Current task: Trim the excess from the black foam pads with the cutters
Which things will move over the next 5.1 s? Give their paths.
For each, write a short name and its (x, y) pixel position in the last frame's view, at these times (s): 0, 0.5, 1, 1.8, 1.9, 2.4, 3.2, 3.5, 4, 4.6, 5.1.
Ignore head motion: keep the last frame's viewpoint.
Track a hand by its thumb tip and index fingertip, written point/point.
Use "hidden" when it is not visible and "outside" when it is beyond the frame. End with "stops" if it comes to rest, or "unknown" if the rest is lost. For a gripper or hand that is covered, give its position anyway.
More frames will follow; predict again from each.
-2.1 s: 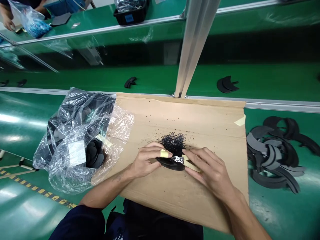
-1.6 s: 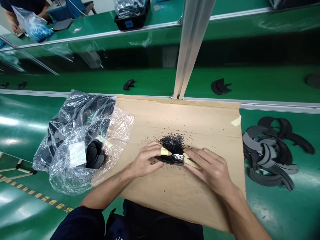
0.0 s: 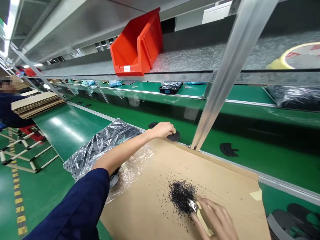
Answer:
yellow-handled cutters: (198, 213) (202, 210) (205, 208) (202, 203) (203, 204) (201, 208) (191, 230) (198, 230) (198, 207) (200, 208) (203, 209)
stack of black foam pads: (173, 136) (156, 133) stops
stack of black foam pads: (153, 125) (154, 125) (178, 182) (188, 193) (189, 194) (182, 201) (183, 202) (183, 197) (185, 205) (183, 205) (188, 207)
oval black foam pad: hidden hidden hidden (110, 169) (110, 168) (158, 172) (169, 196) (170, 200) (169, 193) (174, 196) (164, 185)
left hand: (171, 134)/(173, 136) (157, 127)/(155, 124) (177, 180)/(181, 178) (105, 171)/(114, 164) (108, 170)/(112, 164) (157, 164)/(155, 163) (172, 192)/(176, 181) (176, 197)/(176, 191) (174, 191)/(173, 178) (172, 192)/(174, 188) (169, 180)/(170, 176)

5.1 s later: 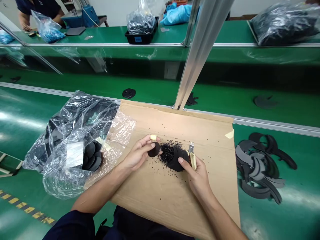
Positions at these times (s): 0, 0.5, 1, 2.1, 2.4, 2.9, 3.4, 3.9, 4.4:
yellow-handled cutters: (193, 157) (193, 157) (189, 158) (192, 164) (186, 172) (185, 172) (184, 172) stops
stack of black foam pads: (178, 159) (179, 158) (175, 160) (170, 160) (167, 163) (166, 166) (167, 166) stops
oval black foam pad: (154, 149) (157, 149) (166, 156) hidden hidden hidden hidden hidden hidden
left hand: (157, 144)/(159, 139) (161, 149)/(159, 142) (167, 157)/(166, 146) (167, 160)/(174, 150) (170, 166)/(173, 153) (168, 167)/(173, 157) (168, 167)/(173, 157) (168, 167)/(173, 159) (168, 169)/(174, 161)
right hand: (178, 156)/(177, 152) (179, 155)/(178, 152) (175, 158)/(174, 154) (176, 162)/(177, 156) (177, 167)/(173, 164) (175, 167)/(172, 165) (174, 168)/(172, 166) stops

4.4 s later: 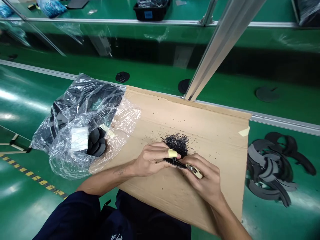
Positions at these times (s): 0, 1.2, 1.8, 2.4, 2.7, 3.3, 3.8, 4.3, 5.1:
yellow-handled cutters: (194, 171) (198, 162) (188, 162) (192, 157) (198, 156) (180, 174) (180, 175) (192, 173) (191, 176)
stack of black foam pads: (175, 163) (170, 156) (170, 159) (169, 157) (171, 153) (174, 158) (172, 156) (169, 172) (168, 176)
left hand: (177, 164)/(184, 156) (176, 161)/(179, 153) (175, 162)/(180, 154) (178, 162)/(180, 155) (177, 157)/(179, 150) (176, 155)/(176, 156) (176, 148)/(176, 147) (174, 169)/(176, 165) (176, 175)/(174, 170)
right hand: (182, 163)/(180, 162) (185, 158)/(185, 153) (187, 157)/(184, 153) (193, 152)/(189, 151) (193, 153)/(190, 149) (185, 163)/(177, 162) (185, 164)/(177, 164) (179, 166)/(179, 167) (176, 172)/(176, 172)

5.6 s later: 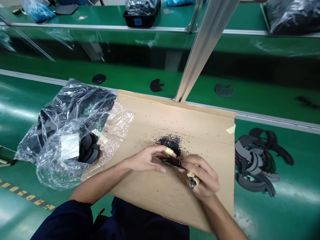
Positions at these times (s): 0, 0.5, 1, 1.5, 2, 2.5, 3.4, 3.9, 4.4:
yellow-handled cutters: (193, 180) (183, 168) (181, 160) (180, 161) (182, 156) (187, 154) (188, 159) hidden hidden
stack of black foam pads: (173, 163) (165, 155) (167, 161) (168, 161) (167, 162) (167, 156) (139, 82) (130, 73) (107, 74)
stack of dark curved foam pads: (156, 85) (156, 85) (156, 85) (156, 85) (156, 85) (156, 85) (156, 85) (156, 85) (148, 63)
left hand: (168, 167)/(175, 155) (165, 160)/(168, 151) (166, 159)/(172, 154) (166, 160)/(171, 156) (167, 160)/(172, 156) (165, 154)/(171, 148) (140, 87)/(142, 87) (142, 79)/(140, 75) (160, 77)/(161, 74)
right hand: (181, 166)/(179, 165) (174, 161)/(172, 162) (182, 155)/(176, 151) (182, 154)/(178, 152) (185, 151)/(181, 149) (187, 152)/(181, 146) (186, 154)/(181, 150) unknown

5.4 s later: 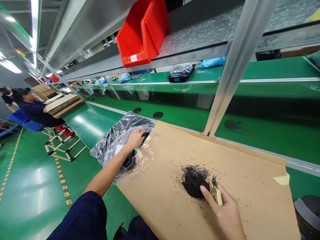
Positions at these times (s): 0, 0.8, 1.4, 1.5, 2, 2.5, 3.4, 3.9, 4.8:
yellow-handled cutters: (216, 191) (218, 203) (228, 207) (232, 197) (236, 196) (230, 195) (224, 193) (221, 196) (218, 201)
stack of dark curved foam pads: (196, 187) (200, 184) (201, 179) (201, 182) (216, 189) (209, 188) (205, 189) (202, 187) (198, 186)
oval gray and black foam pad: (145, 136) (173, 164) (190, 185) (193, 184) (191, 175) (192, 177) (194, 183) hidden hidden
left hand: (143, 136)/(144, 133) (171, 157)/(170, 157) (195, 173)/(191, 177) (196, 177)/(192, 178) (192, 172)/(191, 162) (189, 173)/(188, 174) (190, 178)/(196, 181) (195, 182)/(199, 170) (194, 184)/(196, 179)
right hand: (201, 184)/(202, 180) (209, 190)/(206, 185) (217, 191)/(213, 182) (216, 185)/(213, 178) (215, 184)/(217, 184) (211, 185)/(214, 188) (205, 184)/(205, 182) (203, 184)/(203, 179) (201, 190)/(203, 181)

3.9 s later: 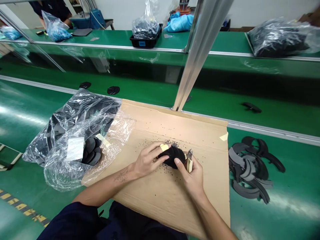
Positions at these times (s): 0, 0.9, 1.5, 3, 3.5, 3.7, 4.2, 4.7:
yellow-handled cutters: (190, 161) (187, 166) (183, 172) (184, 171) (177, 163) (177, 163) (176, 165) (176, 160)
stack of dark curved foam pads: (174, 157) (170, 157) (167, 165) (166, 164) (162, 161) (162, 161) (162, 162) (163, 159)
left hand: (168, 156)/(172, 144) (167, 157)/(169, 151) (169, 168)/(173, 157) (169, 168)/(173, 159) (167, 164)/(171, 158) (167, 164)/(170, 159) (168, 165)/(170, 160) (166, 159)/(169, 154)
right hand: (175, 156)/(175, 150) (174, 161)/(175, 153) (176, 164)/(171, 163) (173, 165)/(171, 163) (178, 159)/(172, 154) (178, 159)/(172, 154) (177, 159)/(173, 159) (180, 158)/(173, 152)

